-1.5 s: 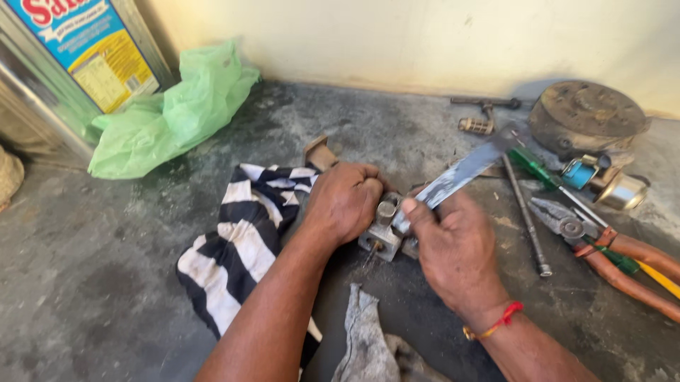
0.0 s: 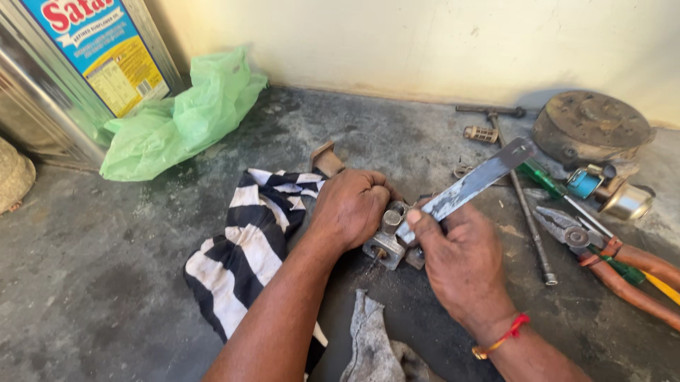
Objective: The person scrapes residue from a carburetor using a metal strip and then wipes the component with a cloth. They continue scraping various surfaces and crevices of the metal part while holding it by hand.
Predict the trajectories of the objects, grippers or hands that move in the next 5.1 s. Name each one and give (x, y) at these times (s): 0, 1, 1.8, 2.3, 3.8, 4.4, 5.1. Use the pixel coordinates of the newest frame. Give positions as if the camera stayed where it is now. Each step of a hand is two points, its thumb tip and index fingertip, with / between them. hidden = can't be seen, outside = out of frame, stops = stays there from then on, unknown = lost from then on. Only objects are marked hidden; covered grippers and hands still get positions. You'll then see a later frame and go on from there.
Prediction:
flat metal strip: (467, 188) (491, 193) (473, 204) (463, 220) (464, 259) (472, 274) (419, 223)
left hand: (382, 194)/(392, 199) (391, 190)/(397, 187) stops
right hand: (412, 211)/(412, 213) (434, 218)/(429, 210) (419, 222)/(419, 216) (411, 230)/(411, 223) (413, 254)/(413, 235) (426, 258)/(416, 241) (400, 246)/(399, 234)

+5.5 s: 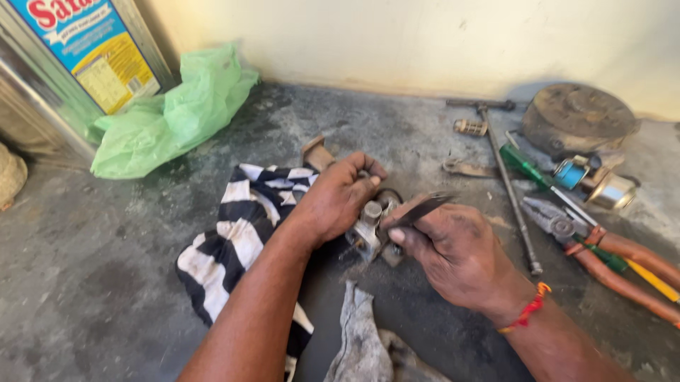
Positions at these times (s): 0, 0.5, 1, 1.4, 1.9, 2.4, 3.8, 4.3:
flat metal strip: (418, 211) (410, 227) (443, 213) (441, 215) (439, 216) (422, 218) (473, 215) (471, 216)
right hand: (392, 235)/(390, 225) (395, 245)/(410, 246) (404, 239)/(401, 226) (402, 239)/(396, 231) (393, 236)/(389, 230) (388, 236)/(385, 225) (413, 235)/(409, 226) (409, 238)/(406, 228)

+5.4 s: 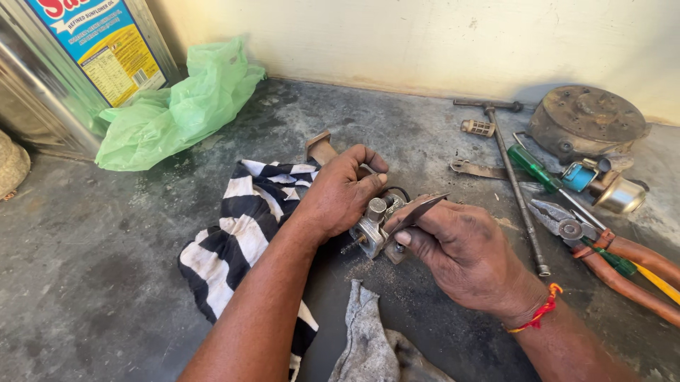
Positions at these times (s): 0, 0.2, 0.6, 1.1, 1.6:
flat metal strip: (415, 214) (437, 195) (407, 221) (414, 227) (424, 215)
right hand: (400, 237)/(394, 227) (404, 220)/(396, 210) (393, 239)/(399, 235) (398, 241)/(404, 233) (403, 234)/(398, 227)

